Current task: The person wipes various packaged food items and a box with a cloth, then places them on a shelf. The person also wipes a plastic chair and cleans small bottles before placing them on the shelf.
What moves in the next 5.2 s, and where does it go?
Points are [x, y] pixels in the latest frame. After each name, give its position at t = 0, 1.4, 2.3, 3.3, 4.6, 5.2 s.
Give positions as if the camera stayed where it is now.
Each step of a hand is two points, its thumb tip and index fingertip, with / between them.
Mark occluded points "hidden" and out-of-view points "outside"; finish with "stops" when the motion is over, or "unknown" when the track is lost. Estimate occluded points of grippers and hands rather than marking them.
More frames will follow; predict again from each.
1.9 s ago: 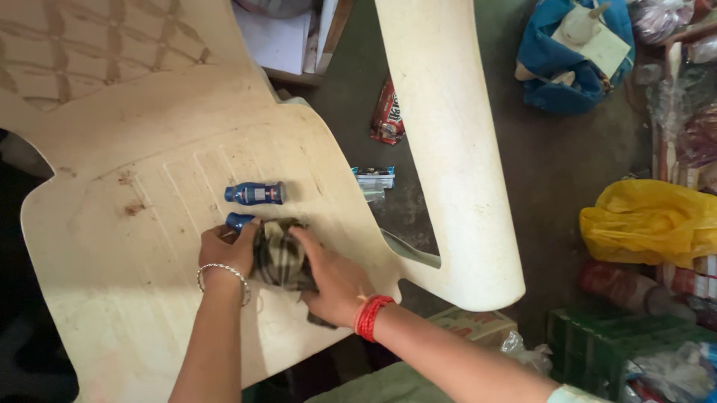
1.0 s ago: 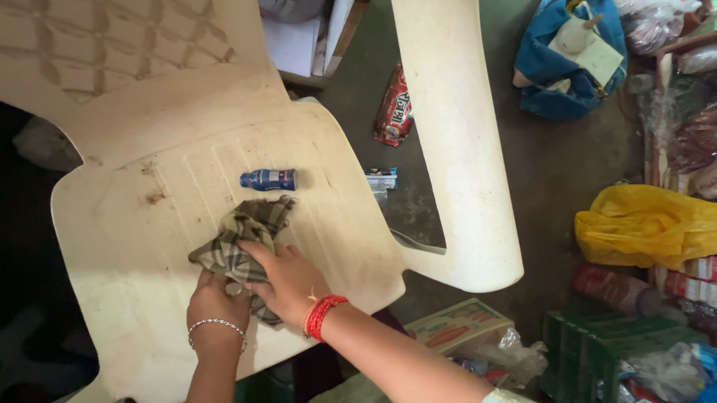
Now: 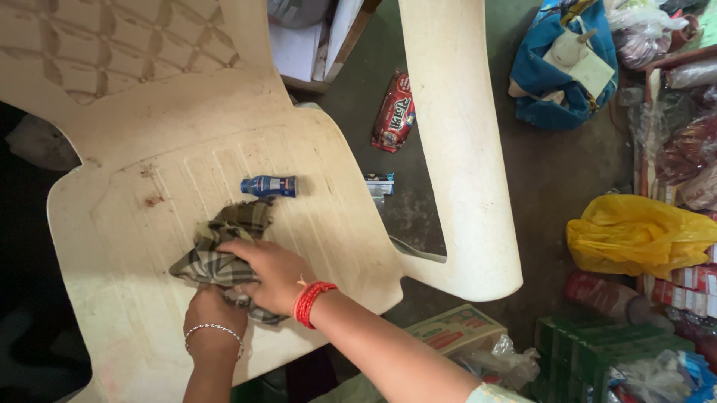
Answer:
checked olive cloth: [224, 253] [253, 245] [250, 172] [247, 215] [224, 264] [243, 259]
small blue bottle: hidden [241, 296] [270, 262] hidden [270, 223] [270, 223]
small blue bottle: [270, 187] [270, 187] hidden [237, 250] hidden [244, 277]
left hand: [234, 308]/[226, 300] [249, 294]/[245, 287] [222, 261]/[232, 249] [246, 257]/[223, 227] [247, 294]/[240, 292] [255, 293]/[241, 271]
right hand: [241, 290]/[222, 249] [269, 276]/[257, 245] [276, 202]/[249, 172] [244, 224]/[263, 192] [236, 279]/[234, 251] [247, 259]/[252, 230]

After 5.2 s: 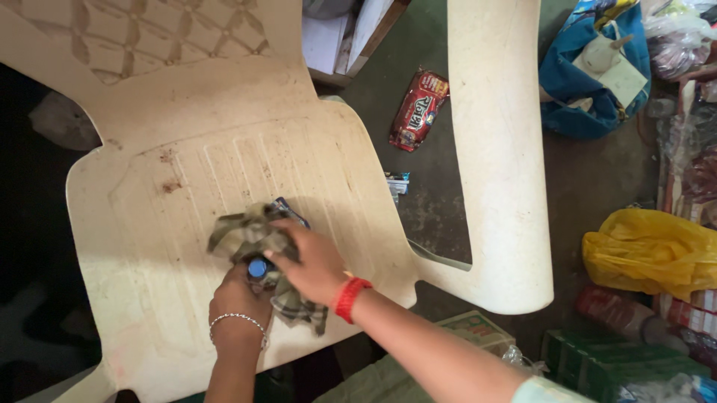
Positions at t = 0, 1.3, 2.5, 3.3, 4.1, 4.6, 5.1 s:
checked olive cloth: [260, 252] [338, 208] outside hidden hidden hidden hidden
small blue bottle: [290, 213] [317, 226] outside hidden hidden hidden hidden
small blue bottle: [259, 270] hidden outside hidden hidden hidden hidden
left hand: [268, 286]/[255, 263] [293, 229]/[310, 199] outside/[113, 353] unknown
right hand: [265, 252]/[270, 222] [338, 207]/[356, 186] outside/[158, 373] unknown

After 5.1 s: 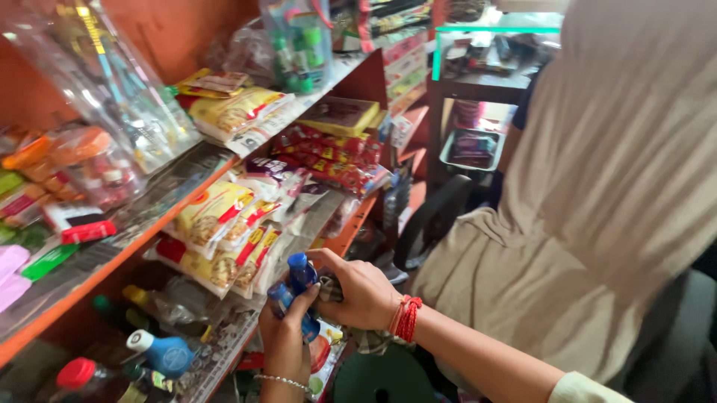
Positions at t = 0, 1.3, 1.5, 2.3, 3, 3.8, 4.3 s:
checked olive cloth: [345, 313] [291, 372] [267, 360] [237, 354] [251, 349] [299, 332] [375, 311]
small blue bottle: [303, 276] [243, 360] [226, 346] [191, 341] [201, 342] stops
small blue bottle: [294, 311] outside [194, 390] [181, 365] [185, 369] [190, 363] [190, 363]
left hand: [313, 285]/[303, 268] [212, 402]/outside [216, 378]/[196, 380] [207, 366]/[178, 367] [210, 369]/[176, 384] [281, 345]/[264, 348] [342, 299]/[346, 290]
right hand: [320, 306]/[307, 254] [256, 381]/[236, 327] [238, 369]/[226, 321] [210, 355]/[209, 324] [249, 361]/[234, 334] [290, 335]/[277, 308] [355, 285]/[350, 268]

